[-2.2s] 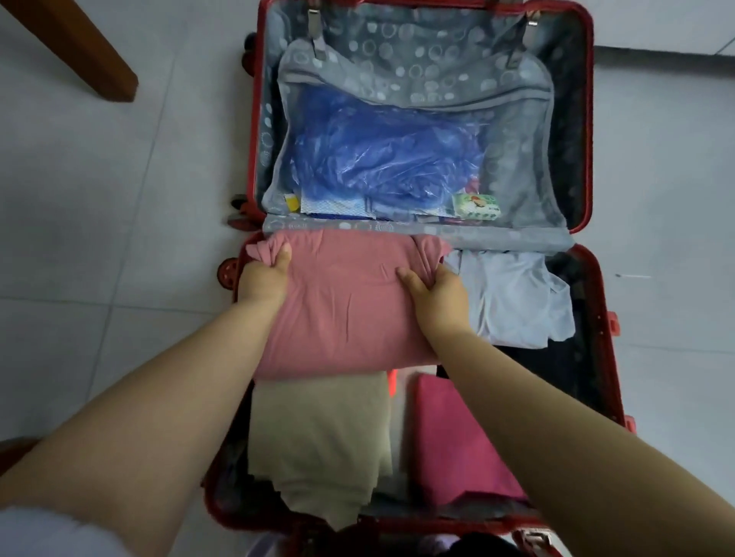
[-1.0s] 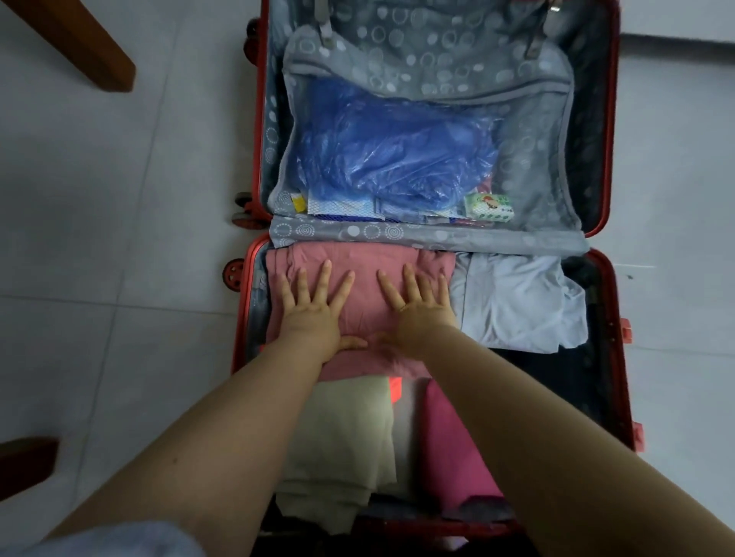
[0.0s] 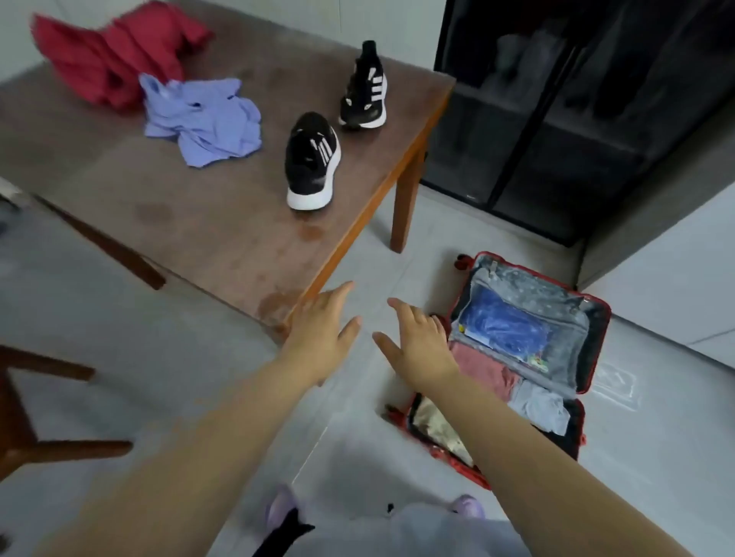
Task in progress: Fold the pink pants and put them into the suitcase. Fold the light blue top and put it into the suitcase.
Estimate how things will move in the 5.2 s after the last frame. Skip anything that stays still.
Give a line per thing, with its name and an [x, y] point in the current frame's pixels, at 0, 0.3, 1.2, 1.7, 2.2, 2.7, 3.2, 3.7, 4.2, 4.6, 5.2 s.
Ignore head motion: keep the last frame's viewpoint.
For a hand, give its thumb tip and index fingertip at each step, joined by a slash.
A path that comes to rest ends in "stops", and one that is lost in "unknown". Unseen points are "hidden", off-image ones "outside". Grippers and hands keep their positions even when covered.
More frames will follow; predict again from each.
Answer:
light blue polo top: [204, 118] [204, 118] [204, 118] [204, 118] [191, 110] [155, 97] [194, 149] [200, 177] [198, 172] [181, 167] [171, 171]
left hand: [361, 314]/[349, 280] [245, 290]/[244, 259] [157, 127]/[158, 103] [155, 103]/[167, 78] [152, 96]/[158, 91] [106, 70]/[122, 68] [130, 161]/[129, 165] [169, 116]/[163, 96] [113, 125]/[109, 128] [92, 122]/[79, 104] [69, 131]/[55, 134]
right hand: [374, 329]/[388, 296] [266, 309]/[283, 283] [170, 132]/[186, 123] [177, 110]/[190, 86] [179, 95]/[185, 101] [145, 78]/[161, 72] [188, 190]/[185, 186] [223, 170]/[258, 154] [253, 210]/[272, 198] [235, 183]/[260, 165] [240, 205]/[258, 200]

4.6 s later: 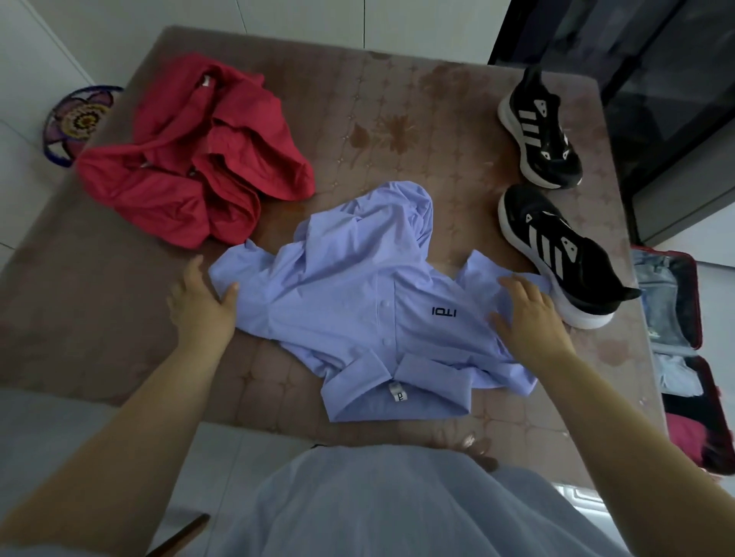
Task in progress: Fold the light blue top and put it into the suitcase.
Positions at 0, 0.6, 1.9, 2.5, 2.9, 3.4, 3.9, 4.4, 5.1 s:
light blue polo top: [373, 304] [365, 315] [370, 309] [369, 301] [369, 250] [370, 273] [368, 273] [372, 267] [365, 280]
left hand: [234, 287]/[197, 265] [201, 308]/[185, 322] [332, 206]/[323, 187] [318, 197]/[318, 196] [266, 134]/[265, 92] [300, 167]/[288, 174] [290, 145]/[296, 124] [343, 255]/[348, 226] [248, 317]/[236, 288]
right hand: [492, 317]/[504, 281] [522, 349]/[532, 331] [404, 226]/[417, 203] [407, 219]/[410, 222] [506, 100]/[513, 106] [489, 209]/[488, 206] [463, 206]/[476, 186] [474, 165]/[487, 141] [340, 378]/[338, 345]

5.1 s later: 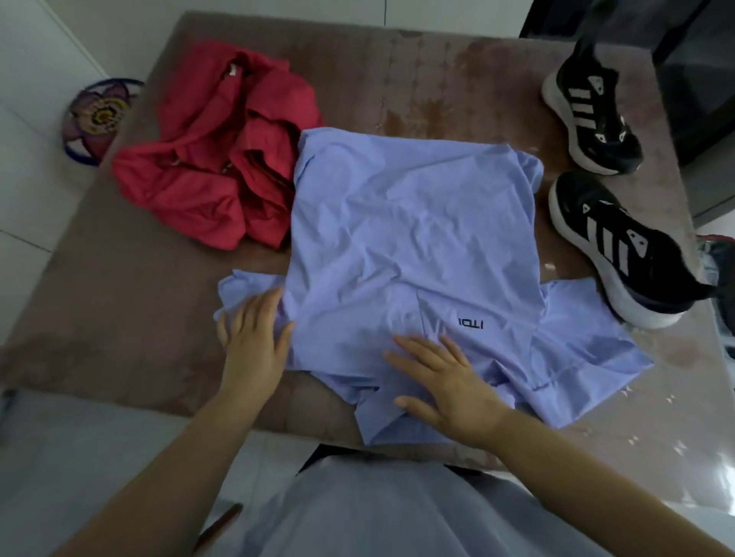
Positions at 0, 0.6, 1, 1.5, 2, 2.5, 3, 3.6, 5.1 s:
light blue polo top: [416, 281] [418, 285] [432, 287] [439, 285] [439, 279] [422, 268] [432, 276] [429, 285] [422, 269]
left hand: [292, 322]/[277, 291] [245, 320]/[211, 322] [356, 299]/[352, 283] [323, 347]/[323, 319] [317, 369]/[318, 336] [293, 364]/[285, 373] [310, 378]/[309, 375] [432, 324]/[422, 272] [445, 289]/[429, 270]
right hand: [395, 387]/[387, 350] [385, 403]/[366, 369] [404, 342]/[406, 302] [411, 366]/[400, 322] [347, 285]/[339, 262] [336, 244]/[340, 249] [340, 352]/[326, 323] [537, 350]/[532, 317] [439, 383]/[425, 368]

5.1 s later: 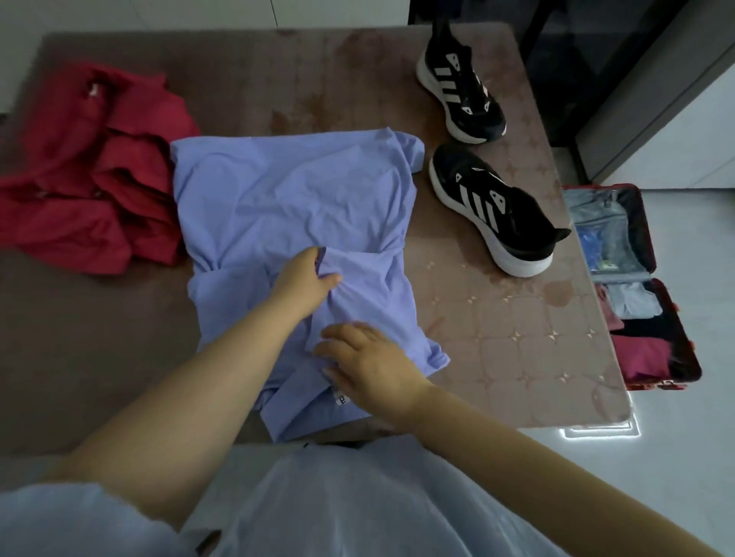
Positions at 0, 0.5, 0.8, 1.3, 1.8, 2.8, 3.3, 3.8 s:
light blue polo top: [304, 258] [302, 270] [303, 275] [305, 276] [313, 299] [307, 237] [310, 236] [344, 312]
left hand: [340, 274]/[325, 258] [337, 339]/[341, 305] [281, 407]/[284, 379] [270, 400]/[285, 390] [275, 430]/[277, 434] [249, 297]/[246, 284] [214, 318]/[224, 291] [224, 433]/[248, 414]
right hand: [330, 363]/[320, 352] [389, 374]/[392, 341] [391, 413]/[376, 361] [397, 391]/[368, 371] [423, 396]/[416, 404] [376, 275]/[369, 251] [420, 273]/[420, 268] [458, 357]/[472, 361]

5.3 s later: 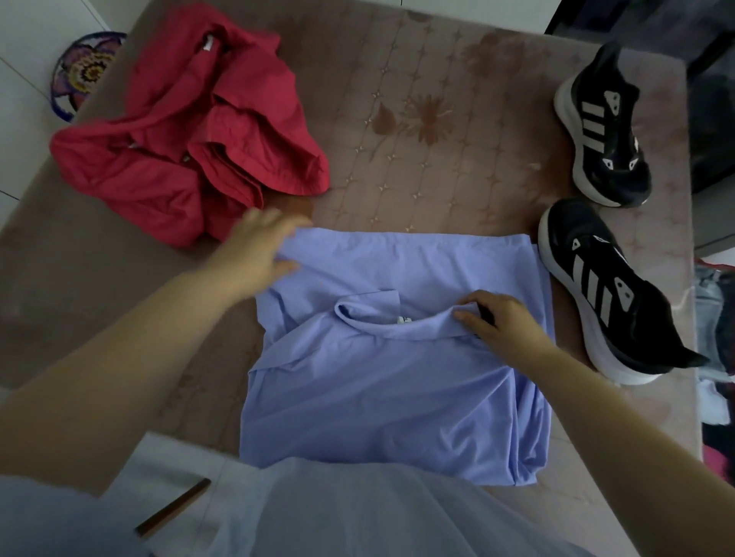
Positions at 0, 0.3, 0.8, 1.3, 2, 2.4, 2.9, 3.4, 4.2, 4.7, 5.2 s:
light blue polo top: [400, 354] [398, 354] [396, 338] [402, 346] [402, 347] [393, 359] [396, 352] [395, 377] [384, 384] [331, 386] [327, 379]
left hand: [300, 265]/[304, 222] [342, 306]/[339, 306] [342, 291]/[348, 253] [294, 424]/[300, 367] [262, 421]/[270, 407] [242, 427]/[240, 438] [271, 384]/[295, 370] [295, 472]/[294, 450] [497, 422]/[502, 418] [319, 435]/[315, 446] [317, 435]/[313, 392]
right hand: [455, 311]/[459, 316] [465, 306]/[467, 307] [440, 309]/[452, 270] [501, 422]/[506, 377] [539, 430]/[523, 413] [524, 443]/[511, 443] [546, 428]/[528, 416] [532, 462]/[544, 428] [496, 456]/[519, 422] [315, 515]/[286, 477] [426, 323]/[403, 310]

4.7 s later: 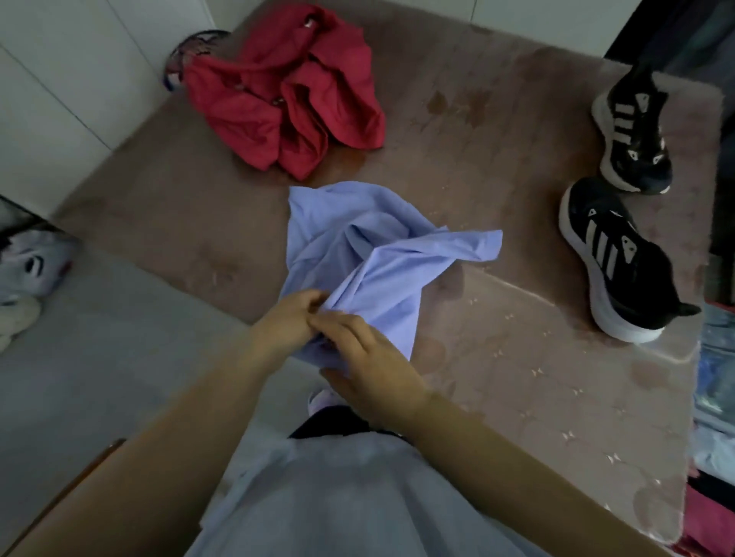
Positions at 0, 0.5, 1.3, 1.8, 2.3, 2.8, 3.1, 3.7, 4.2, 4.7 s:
light blue polo top: [362, 264] [355, 282] [322, 273] [328, 273] [328, 273] [325, 263] [323, 254] [316, 257] [330, 257] [311, 249]
left hand: [342, 313]/[338, 316] [340, 313]/[343, 283] [273, 314]/[272, 267] [308, 329]/[311, 288] [295, 390]/[325, 332] [272, 331]/[298, 320] [275, 299]/[287, 286] [285, 207]/[289, 199] [329, 252]/[332, 213] [292, 251]/[297, 211]
right hand: [330, 362]/[315, 317] [447, 254]/[429, 243] [308, 222]/[300, 195] [332, 285]/[339, 235] [358, 377]/[339, 349] [380, 332]/[350, 311] [338, 337]/[345, 310] [364, 232]/[371, 229] [396, 220]/[399, 244] [297, 245]/[328, 230]

